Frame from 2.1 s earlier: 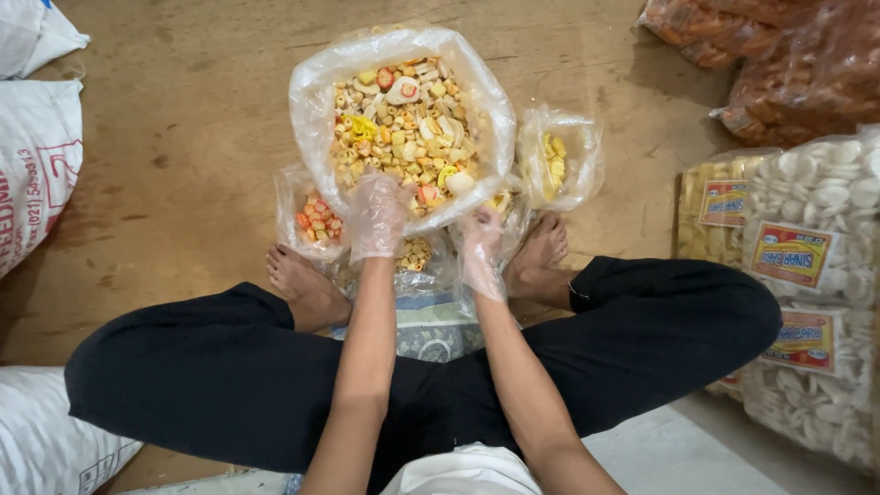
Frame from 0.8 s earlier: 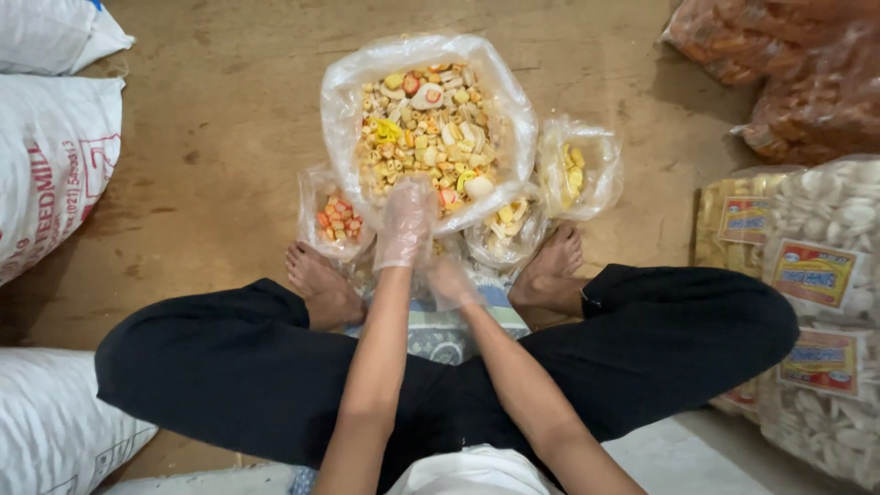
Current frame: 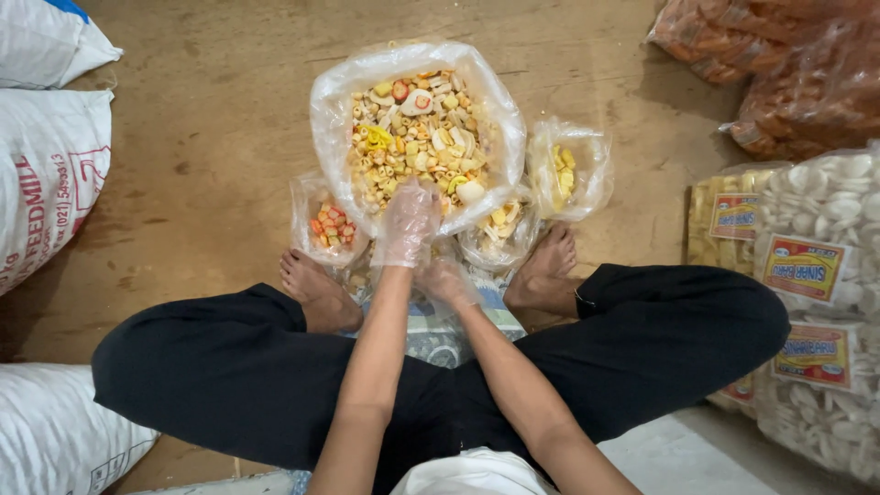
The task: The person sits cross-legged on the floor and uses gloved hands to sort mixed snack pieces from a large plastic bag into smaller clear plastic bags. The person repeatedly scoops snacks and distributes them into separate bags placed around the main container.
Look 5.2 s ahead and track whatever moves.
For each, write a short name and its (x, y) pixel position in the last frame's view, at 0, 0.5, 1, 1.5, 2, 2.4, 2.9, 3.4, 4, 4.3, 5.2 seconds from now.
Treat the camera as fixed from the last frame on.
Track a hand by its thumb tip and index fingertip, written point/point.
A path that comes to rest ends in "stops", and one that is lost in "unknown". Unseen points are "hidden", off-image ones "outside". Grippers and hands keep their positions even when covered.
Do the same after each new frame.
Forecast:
left hand: (436, 206)/(431, 205) (435, 221)/(425, 208) (422, 267)/(408, 265) (416, 238)/(415, 236) (436, 208)/(427, 212) (433, 202)/(424, 207) (421, 233)/(420, 230) (420, 263)/(414, 253) (414, 197)/(410, 193) (415, 202)/(414, 207) (421, 237)/(418, 229)
right hand: (419, 275)/(429, 283) (417, 276)/(419, 283) (413, 246)/(417, 263) (417, 261)/(424, 269) (420, 277)/(424, 273) (421, 274)/(425, 283) (428, 240)/(417, 274) (416, 235)/(411, 260) (417, 275)/(425, 287) (415, 281)/(423, 287) (413, 251)/(419, 270)

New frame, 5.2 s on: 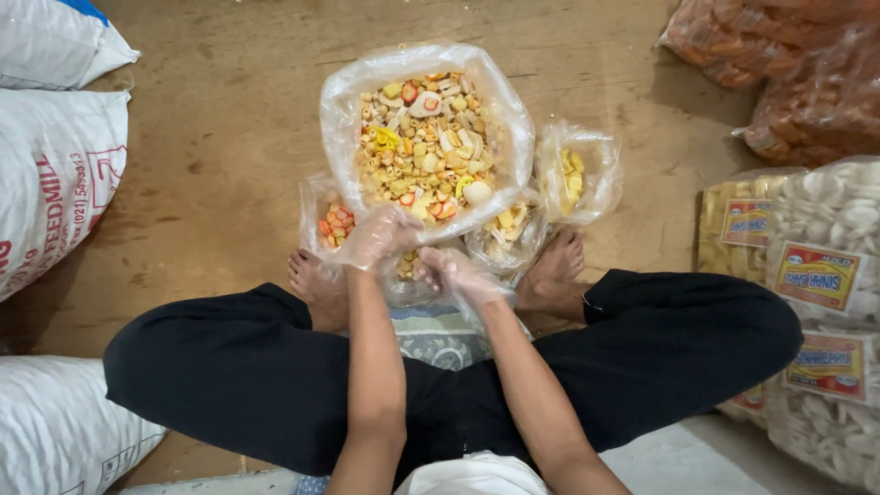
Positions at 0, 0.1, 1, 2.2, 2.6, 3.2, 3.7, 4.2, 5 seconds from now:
left hand: (427, 236)/(424, 227) (424, 211)/(421, 203) (442, 221)/(447, 215) (407, 199)/(410, 206) (411, 208)/(413, 212) (422, 209)/(425, 206) (456, 245)/(461, 239) (441, 205)/(433, 185) (458, 197)/(460, 194)
right hand: (418, 249)/(424, 268) (421, 259)/(425, 277) (449, 218)/(444, 221) (418, 277)/(427, 286) (419, 270)/(427, 280) (427, 271)/(434, 282) (443, 217)/(432, 239) (424, 294)/(439, 302) (423, 300)/(430, 296)

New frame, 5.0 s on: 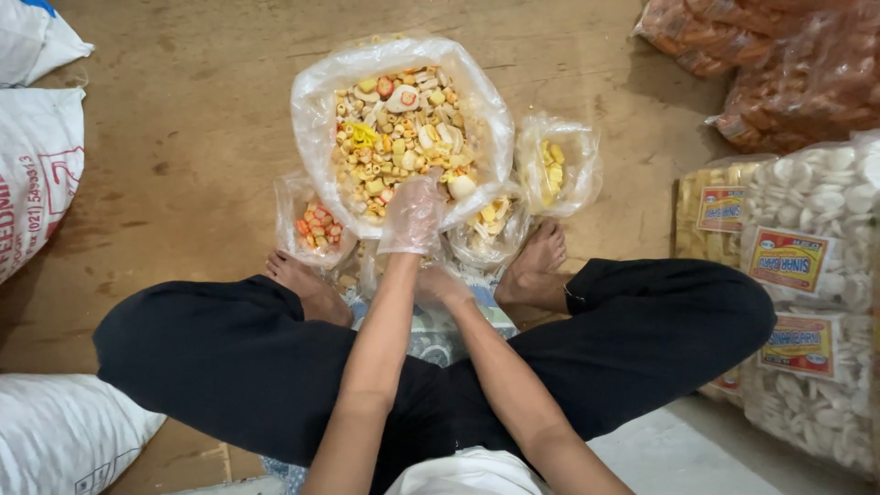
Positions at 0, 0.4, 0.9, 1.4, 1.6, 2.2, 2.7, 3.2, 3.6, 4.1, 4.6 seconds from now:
left hand: (441, 190)/(443, 187) (436, 188)/(438, 186) (433, 196)/(421, 187) (434, 235)/(434, 228) (403, 246)/(412, 222) (428, 185)/(426, 175) (425, 191)/(422, 187) (422, 192)/(418, 179) (450, 230)/(447, 210) (397, 186)/(394, 192) (416, 191)/(417, 200)
right hand: (409, 295)/(415, 291) (416, 298)/(419, 290) (432, 251)/(423, 244) (416, 215)/(407, 233) (406, 241)/(403, 250) (402, 284)/(407, 285) (410, 287)/(415, 289) (448, 199)/(414, 207) (438, 191)/(407, 208) (404, 276)/(401, 287) (400, 281)/(405, 286)

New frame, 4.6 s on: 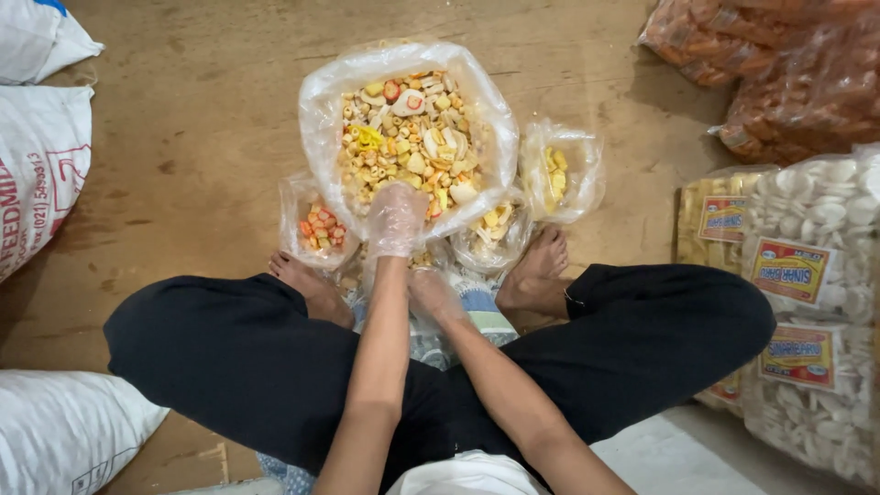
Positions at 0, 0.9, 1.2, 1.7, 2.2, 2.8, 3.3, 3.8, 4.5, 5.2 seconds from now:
left hand: (421, 196)/(421, 204) (426, 237)/(427, 232) (403, 229)/(404, 227) (384, 183)/(387, 185) (387, 182)/(386, 188) (429, 204)/(423, 196) (424, 243)/(428, 216) (414, 199)/(415, 192) (425, 192)/(426, 190) (431, 205)/(429, 194)
right hand: (402, 285)/(407, 290) (433, 210)/(414, 225) (416, 229)/(410, 238) (386, 262)/(387, 262) (396, 277)/(397, 282) (413, 238)/(404, 245) (422, 221)/(410, 230) (401, 278)/(404, 285) (411, 277)/(410, 278) (400, 279)/(405, 289)

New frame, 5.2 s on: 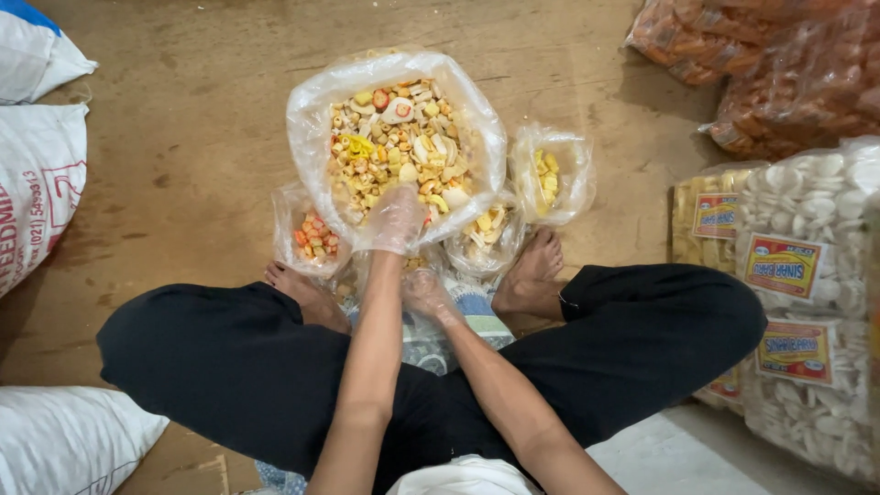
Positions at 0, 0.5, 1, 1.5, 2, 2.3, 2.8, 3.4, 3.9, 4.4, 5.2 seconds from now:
pale yellow snack piece: hidden hidden hidden hidden (466, 206) (500, 212) hidden hidden hidden hidden hidden
small yellow snack piece: hidden hidden hidden hidden hidden hidden hidden hidden hidden (465, 189) (497, 197)
left hand: (425, 209)/(423, 198) (408, 211)/(401, 194) (422, 217)/(412, 201) (420, 214)/(408, 200) (496, 227)/(484, 206) (506, 234)/(494, 195) (439, 214)/(441, 206) (437, 205)/(439, 203) (446, 202)/(447, 198) (443, 213)/(443, 211) (438, 199)/(443, 194)
right hand: (398, 284)/(403, 294) (402, 279)/(401, 283) (395, 274)/(400, 286) (404, 294)/(413, 297) (480, 197)/(471, 203) (511, 194)/(511, 196) (522, 195)/(526, 187) (481, 207)/(482, 197) (480, 206)/(479, 198) (472, 202)/(472, 195) (498, 201)/(501, 203)

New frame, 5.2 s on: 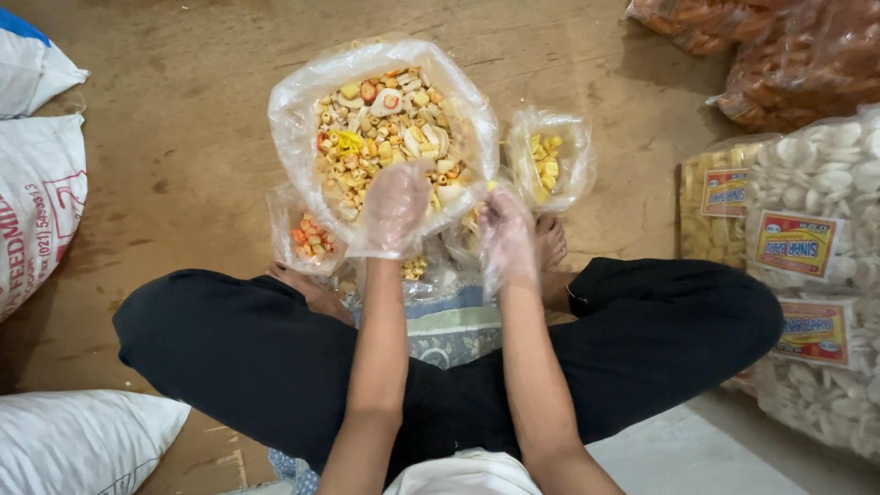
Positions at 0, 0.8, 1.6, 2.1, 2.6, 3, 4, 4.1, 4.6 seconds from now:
left hand: (433, 190)/(438, 185) (436, 193)/(432, 201) (442, 194)/(440, 198) (434, 208)/(439, 201) (396, 245)/(399, 240) (347, 224)/(349, 216) (377, 220)/(382, 223) (382, 223)/(383, 223) (372, 224)/(375, 228)
right hand: (492, 190)/(496, 191) (482, 191)/(471, 183) (475, 195)/(468, 191) (449, 192)/(438, 211) (400, 213)/(399, 236) (387, 283)/(390, 290) (409, 277)/(413, 283) (415, 275)/(418, 276) (392, 260)/(385, 267)

